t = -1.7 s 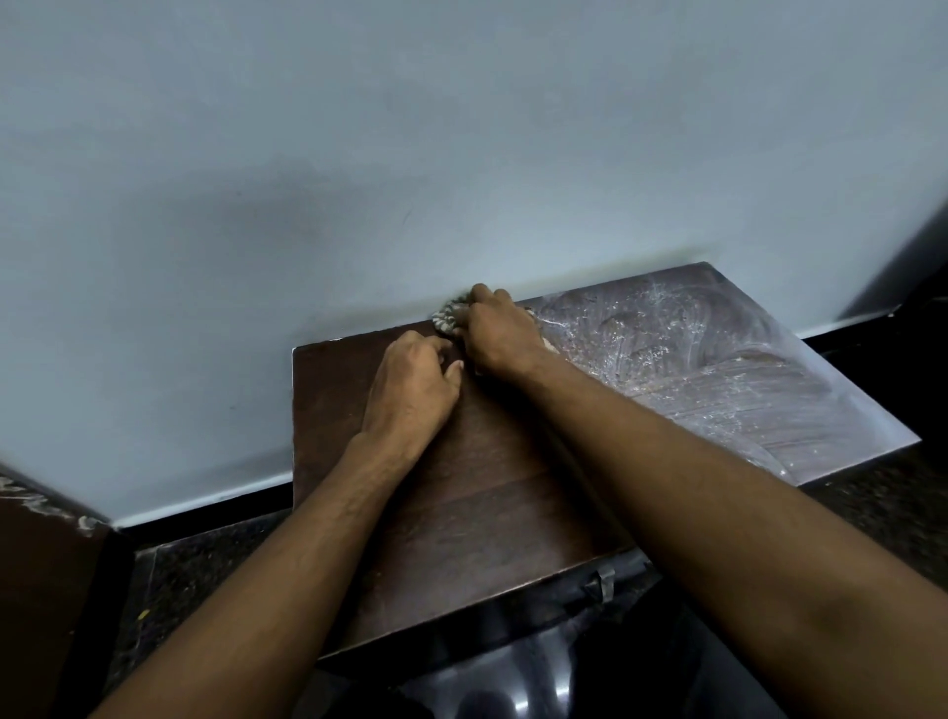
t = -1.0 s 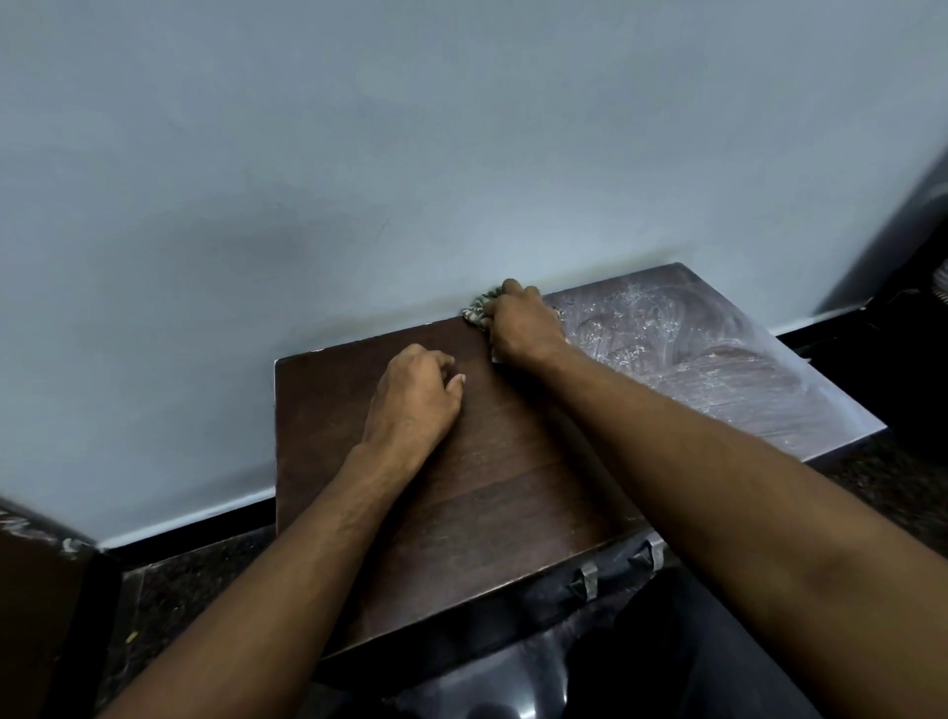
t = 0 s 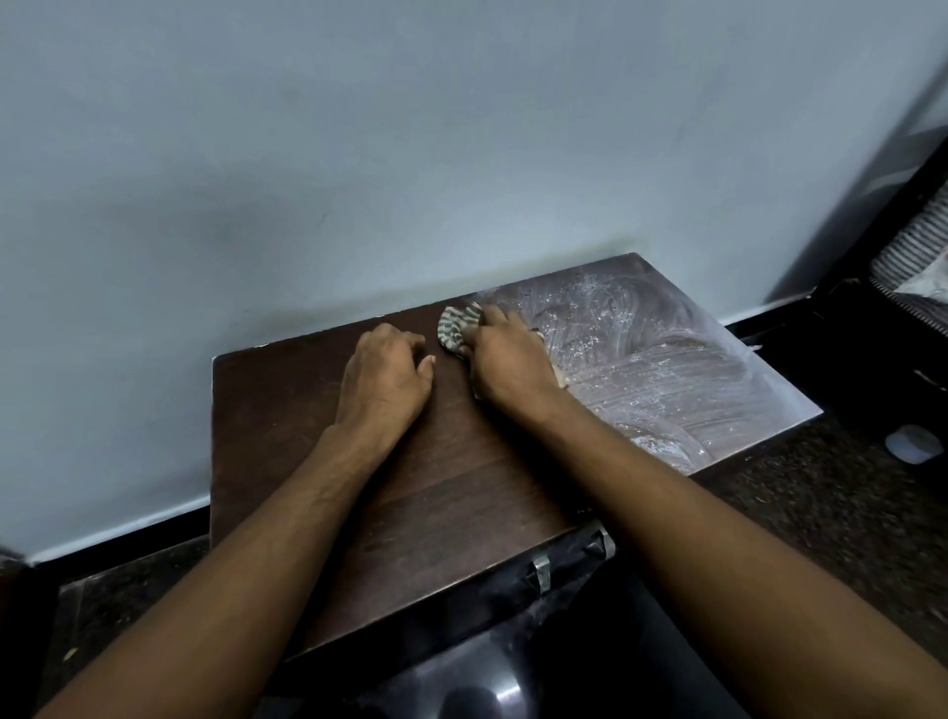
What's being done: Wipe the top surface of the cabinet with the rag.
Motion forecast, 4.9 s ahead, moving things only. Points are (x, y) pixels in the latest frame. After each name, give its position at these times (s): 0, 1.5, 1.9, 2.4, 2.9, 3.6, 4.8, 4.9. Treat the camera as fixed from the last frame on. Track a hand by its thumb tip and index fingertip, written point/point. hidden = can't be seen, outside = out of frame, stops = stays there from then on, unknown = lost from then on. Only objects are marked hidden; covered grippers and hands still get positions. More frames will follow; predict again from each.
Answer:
green and white checked rag: (461, 326) (525, 388) (549, 415) (571, 426) (618, 416) (616, 438) (564, 388) (570, 389)
left hand: (432, 354)/(421, 336) (505, 399)/(500, 378) (527, 415)/(524, 398) (547, 420)/(546, 408) (559, 421)/(559, 409) (576, 423)/(574, 407) (543, 397)/(540, 396) (537, 396)/(537, 393)
right hand: (468, 342)/(470, 338) (531, 413)/(528, 401) (555, 440)/(554, 430) (581, 461)/(576, 448) (623, 448)/(620, 431) (624, 470)/(619, 448) (566, 410)/(565, 402) (575, 411)/(573, 397)

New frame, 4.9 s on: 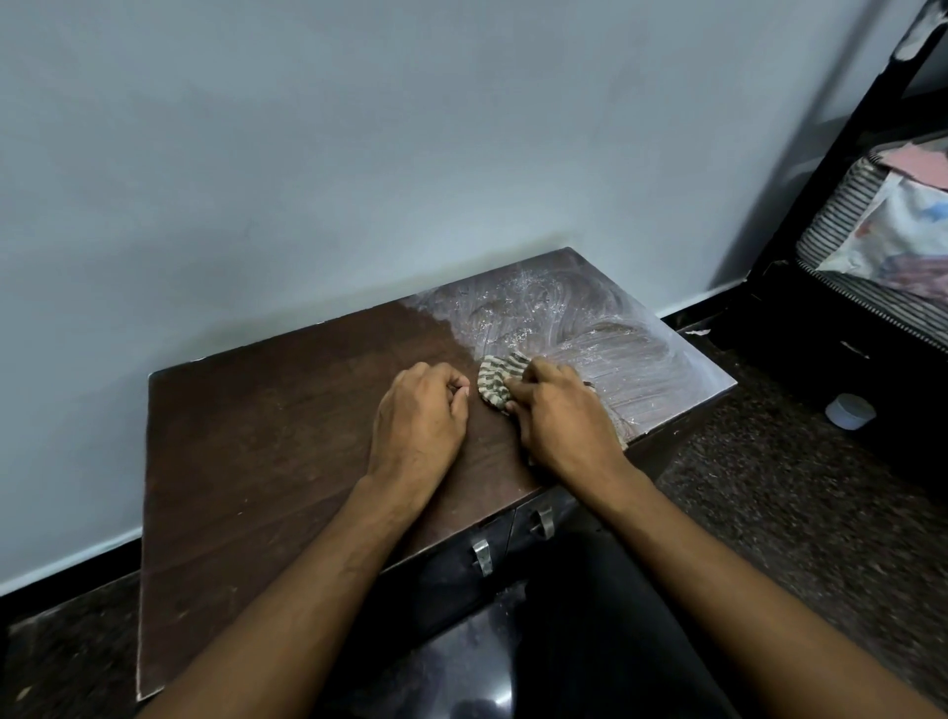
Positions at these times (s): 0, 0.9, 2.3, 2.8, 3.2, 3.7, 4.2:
green and white checked rag: (501, 378) (467, 354) (425, 299) (435, 282) (436, 281) (462, 293) (477, 307)
left hand: (466, 387)/(467, 384) (439, 372)/(437, 364) (403, 318)/(394, 304) (410, 312)/(402, 299) (424, 305)/(417, 298) (448, 304)/(444, 294) (461, 316)/(457, 304)
right hand: (505, 398)/(505, 387) (473, 377)/(472, 363) (429, 316)/(429, 309) (442, 297)/(444, 293) (442, 294)/(445, 290) (469, 309)/(470, 309) (483, 325)/(483, 324)

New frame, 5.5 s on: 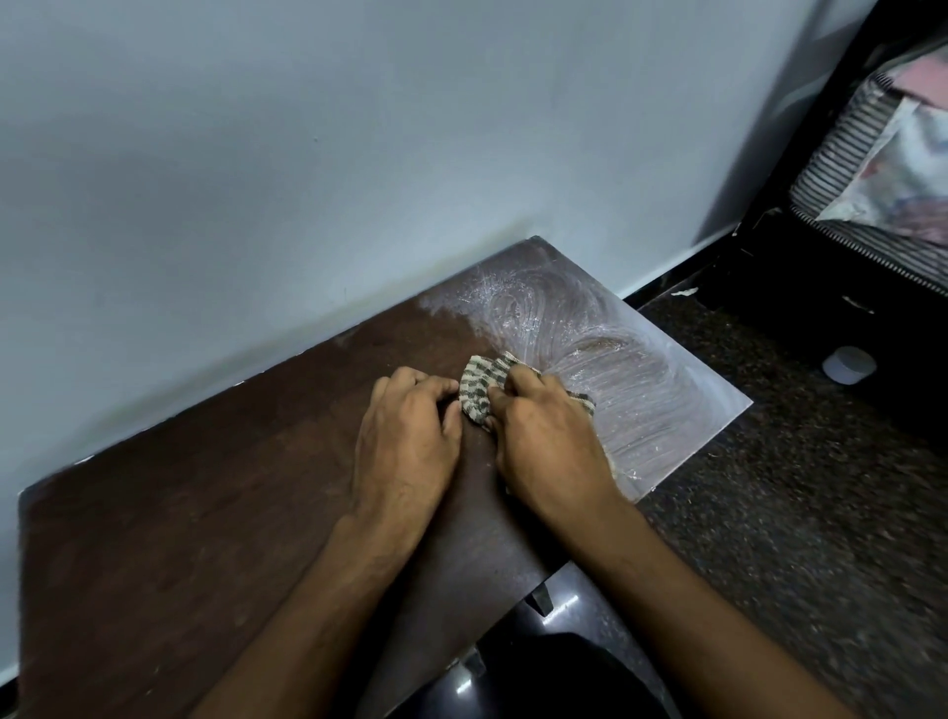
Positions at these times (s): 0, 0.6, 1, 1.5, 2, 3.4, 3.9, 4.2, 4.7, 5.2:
green and white checked rag: (484, 384) (515, 383) (526, 402) (546, 434) (596, 416) (683, 374) (698, 376) (700, 369) (629, 377) (576, 369)
left hand: (459, 397)/(458, 378) (480, 410)/(476, 385) (470, 409)/(470, 389) (509, 420)/(510, 399) (551, 427)/(549, 406) (637, 416)/(633, 395) (657, 409)/(653, 386) (657, 410)/(655, 386) (596, 396)/(590, 379) (535, 394)/(530, 377)
right hand: (493, 411)/(491, 398) (525, 413)/(522, 398) (530, 437)/(527, 421) (534, 510)/(536, 476) (607, 465)/(605, 442) (683, 403)/(687, 403) (691, 402)/(699, 406) (697, 397)/(704, 396) (629, 415)/(632, 410) (584, 400)/(586, 394)

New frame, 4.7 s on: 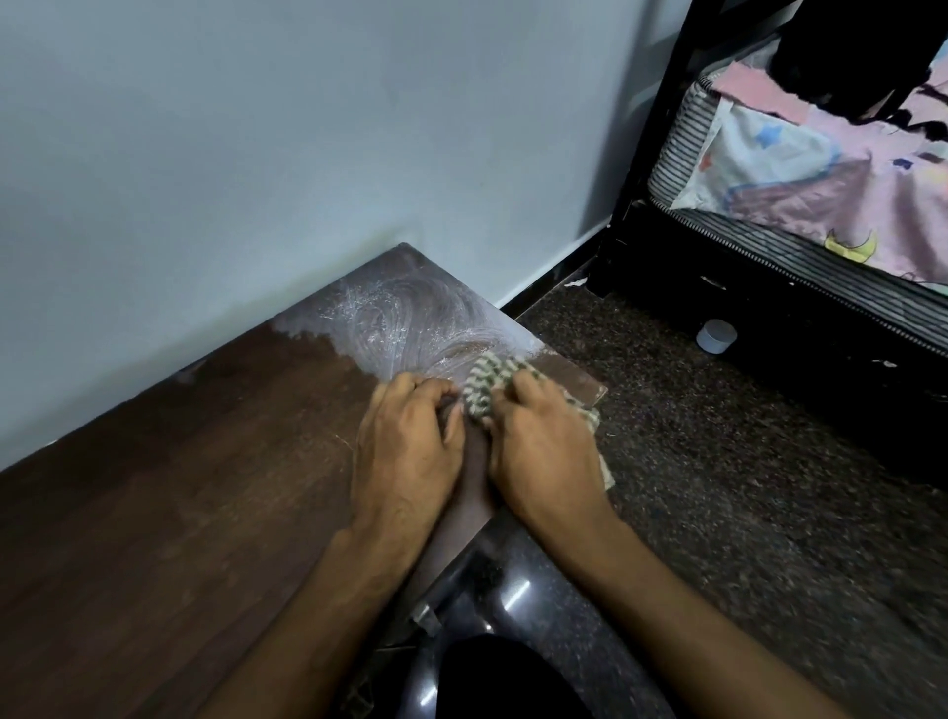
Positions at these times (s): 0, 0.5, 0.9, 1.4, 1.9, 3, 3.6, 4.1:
green and white checked rag: (490, 381) (440, 379) (400, 397) (380, 362) (332, 333) (314, 287) (386, 250) (379, 265)
left hand: (459, 404)/(454, 388) (398, 411)/(393, 393) (375, 414)/(368, 391) (344, 394)/(335, 371) (284, 359)/(267, 340) (300, 327)/(292, 313) (347, 305)/(328, 283) (359, 309)/(346, 289)
right hand: (493, 419)/(498, 413) (449, 410)/(453, 402) (399, 431)/(407, 420) (382, 382)/(389, 377) (336, 353)/(343, 351) (330, 303)/(333, 304) (399, 263)/(400, 264) (393, 286)/(398, 286)

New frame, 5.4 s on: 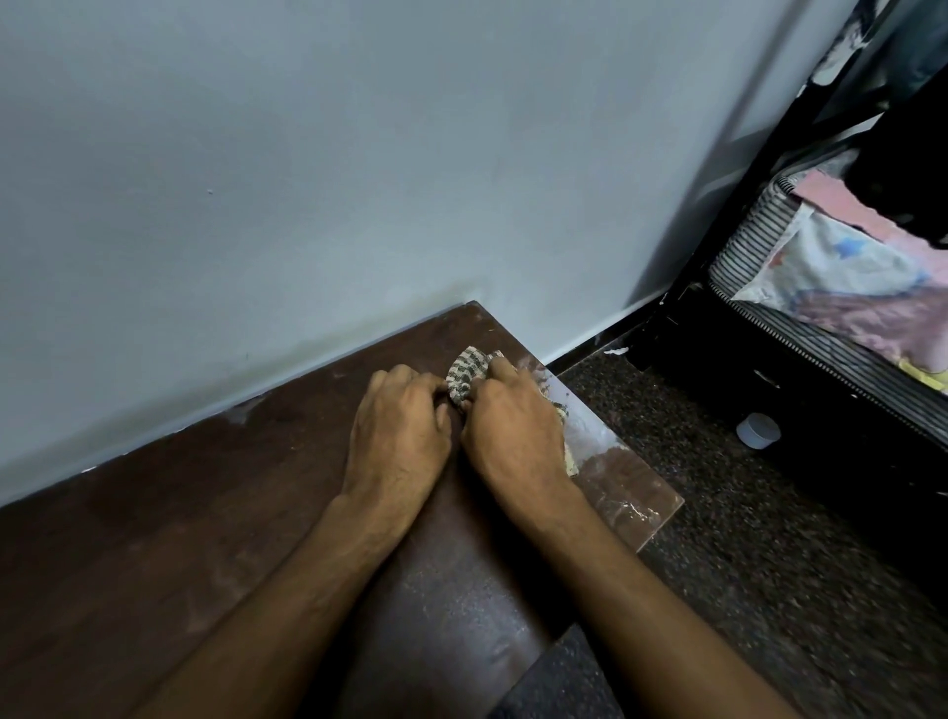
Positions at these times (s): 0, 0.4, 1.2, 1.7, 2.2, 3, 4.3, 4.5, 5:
green and white checked rag: (468, 372) (479, 375) (503, 380) (516, 400) (559, 395) (566, 390) (596, 446) (629, 447) (617, 464)
left hand: (443, 403)/(445, 385) (456, 404)/(456, 388) (472, 401)/(474, 385) (489, 424)/(489, 405) (513, 422)/(513, 398) (522, 433)/(520, 404) (566, 492)/(562, 467) (605, 504)/(599, 475) (591, 510)/(589, 480)
right hand: (472, 399)/(476, 395) (479, 400)/(484, 396) (503, 406)/(508, 406) (513, 425)/(517, 422) (568, 421)/(568, 420) (575, 405)/(578, 408) (597, 479)/(601, 484) (631, 468)/(637, 474) (612, 497)/(617, 498)

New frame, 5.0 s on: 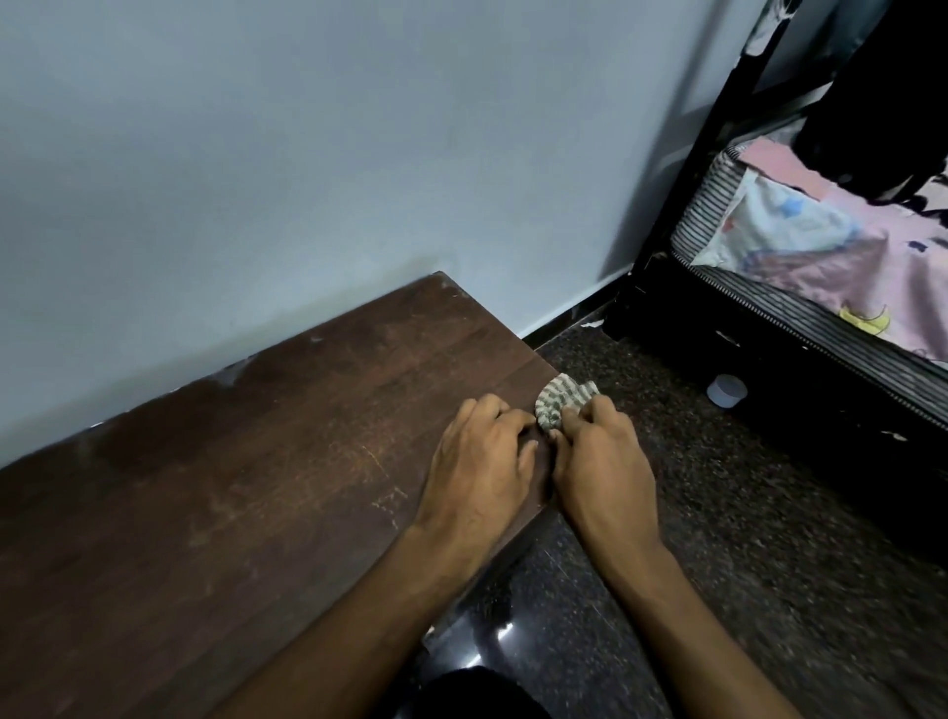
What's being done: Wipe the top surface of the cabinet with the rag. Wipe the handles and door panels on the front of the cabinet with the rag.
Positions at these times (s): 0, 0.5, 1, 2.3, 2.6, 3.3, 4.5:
green and white checked rag: (563, 400) (525, 402) (302, 391) (245, 378) (220, 391) (329, 588) outside
left hand: (536, 436)/(536, 413) (470, 427)/(469, 403) (259, 418)/(252, 397) (173, 459)/(168, 434) (201, 495)/(197, 465) outside/(179, 670) outside
right hand: (558, 428)/(564, 431) (521, 436)/(533, 440) (307, 418)/(315, 409) (252, 402)/(270, 389) (220, 383)/(245, 388) (321, 556)/(300, 532) (489, 713)/(467, 678)

